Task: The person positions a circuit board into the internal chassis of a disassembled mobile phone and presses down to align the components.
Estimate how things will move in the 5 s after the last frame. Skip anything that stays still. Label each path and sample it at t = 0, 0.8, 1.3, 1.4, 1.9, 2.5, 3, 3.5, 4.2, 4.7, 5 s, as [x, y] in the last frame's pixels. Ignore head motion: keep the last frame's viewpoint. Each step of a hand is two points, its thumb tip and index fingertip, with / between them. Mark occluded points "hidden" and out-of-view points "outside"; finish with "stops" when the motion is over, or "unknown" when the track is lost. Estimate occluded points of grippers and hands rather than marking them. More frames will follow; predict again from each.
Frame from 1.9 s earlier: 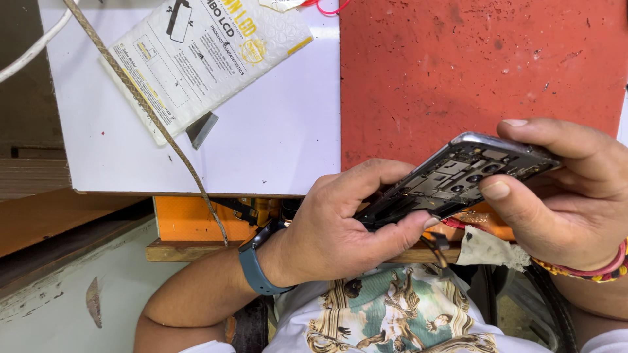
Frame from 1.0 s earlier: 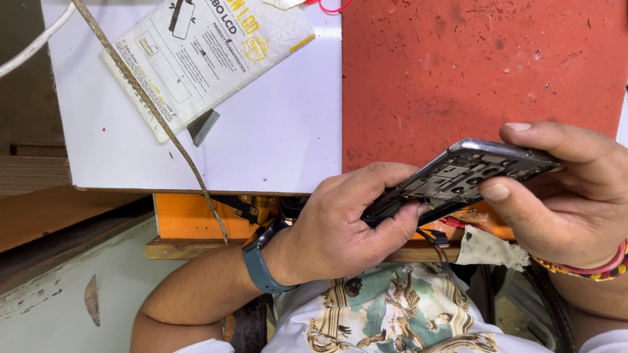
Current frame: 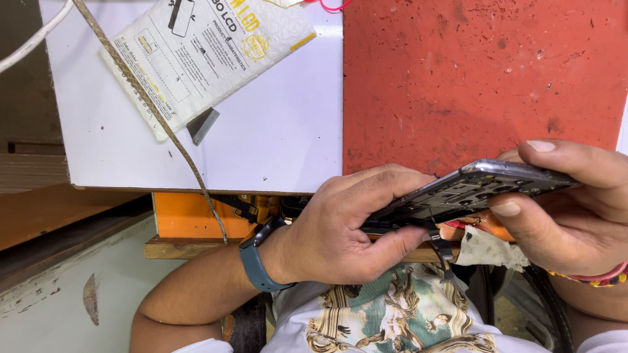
disassembled phone with exposed circuit board: [461, 193] [462, 195] [461, 190] [461, 191] [460, 191] [465, 190] [458, 180] [434, 163] [419, 148] [411, 135] [420, 131]
left hand: [421, 235]/[430, 194] [423, 223]/[437, 196] [419, 222]/[437, 185] [421, 219]/[436, 186] [414, 218]/[433, 186] [421, 222]/[437, 188] [422, 212]/[436, 180] [406, 179]/[410, 110] [391, 166]/[419, 145] [406, 190]/[412, 156] [408, 189]/[414, 152]
right hand: [507, 199]/[536, 142] [507, 201]/[536, 145] [508, 196]/[539, 140] [505, 198]/[534, 140] [454, 225]/[542, 118] [451, 206]/[577, 105] [439, 196]/[526, 124] [474, 160]/[515, 88] [490, 135]/[509, 96] [485, 139]/[493, 116] [461, 171]/[444, 138]

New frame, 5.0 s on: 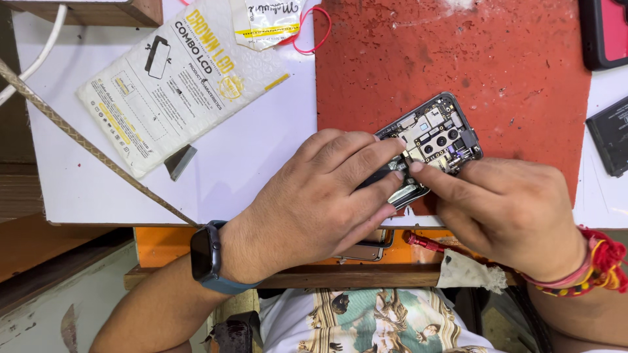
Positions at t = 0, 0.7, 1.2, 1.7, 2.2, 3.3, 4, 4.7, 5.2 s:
disassembled phone with exposed circuit board: [397, 162] [391, 160] [370, 122] [364, 117] [382, 166] [392, 164] [391, 165] [396, 163] [398, 164]
left hand: [389, 215]/[393, 182] [378, 224]/[408, 167] [347, 171]/[350, 104] [354, 180]/[388, 152] [367, 236]/[410, 207] [377, 231]/[379, 178] [383, 224]/[378, 175] [379, 218]/[381, 178] [383, 222]/[355, 200]
right hand: [436, 196]/[419, 167] [514, 142]/[516, 128] [530, 121]/[530, 114] [480, 147]/[519, 95] [436, 208]/[461, 117] [428, 215]/[424, 169] [418, 209]/[420, 167] [420, 200]/[432, 159] [416, 201]/[418, 165]

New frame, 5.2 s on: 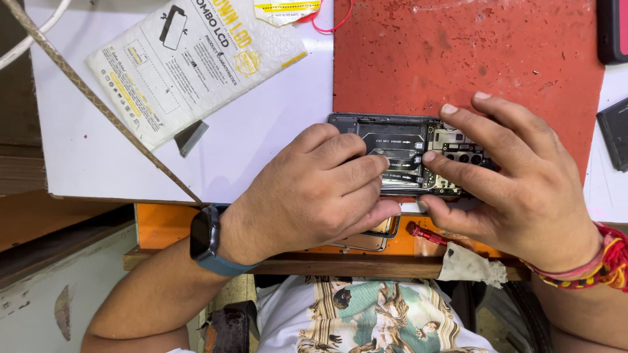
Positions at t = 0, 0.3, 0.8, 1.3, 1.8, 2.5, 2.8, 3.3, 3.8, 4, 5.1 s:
left hand: [394, 212]/[367, 189] [391, 201]/[390, 168] [391, 205]/[386, 160] [391, 209]/[387, 163] [387, 193]/[380, 161] [386, 203]/[388, 168] [386, 206]/[388, 169] [385, 207]/[387, 168] [385, 208]/[385, 172] stops
right hand: [427, 193]/[432, 157] [426, 192]/[436, 154] [421, 194]/[437, 147] [417, 202]/[418, 163] [422, 201]/[403, 166] [419, 196]/[410, 168] [416, 198]/[409, 168] [416, 201]/[413, 167] [430, 195]/[436, 160] [437, 193]/[436, 164] [438, 198]/[429, 166]

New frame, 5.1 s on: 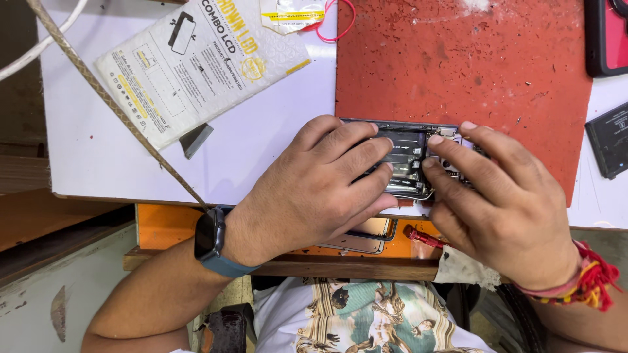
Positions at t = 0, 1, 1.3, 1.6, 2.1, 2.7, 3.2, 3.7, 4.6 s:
left hand: [390, 205]/[382, 168] [390, 219]/[386, 170] [388, 225]/[392, 172] [381, 226]/[389, 170] [381, 240]/[410, 177] [391, 241]/[405, 175] [391, 232]/[406, 177] [388, 234]/[401, 178] [389, 233]/[401, 179]
right hand: [439, 195]/[431, 162] [435, 195]/[440, 188] [436, 210]/[443, 209] [430, 237]/[448, 212] [423, 224]/[429, 196] [425, 207]/[432, 180] [426, 207]/[428, 182] [439, 194]/[431, 181] [444, 197]/[424, 182]

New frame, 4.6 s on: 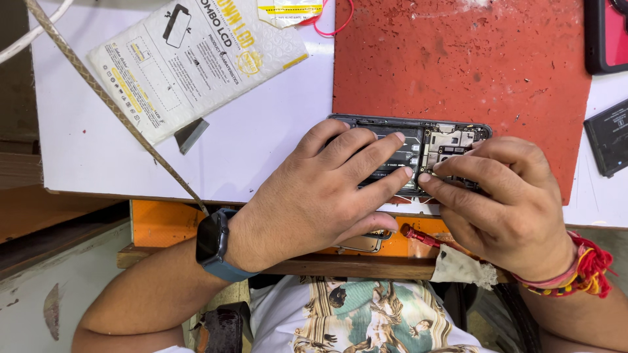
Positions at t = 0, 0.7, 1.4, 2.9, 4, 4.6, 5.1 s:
disassembled phone with exposed circuit board: [408, 158] [408, 159] [410, 177] [403, 169] stops
left hand: [389, 230]/[401, 176] [391, 237]/[424, 174] [418, 243]/[432, 152] [431, 244]/[435, 146] [445, 247]/[440, 143] [446, 240]/[440, 144] [445, 240]/[441, 144]
right hand: [444, 194]/[424, 179] [524, 148]/[519, 150] [469, 161]/[485, 131] [461, 146]/[470, 134] [472, 139]/[481, 134] [476, 136]/[484, 124] [474, 139]/[479, 127]

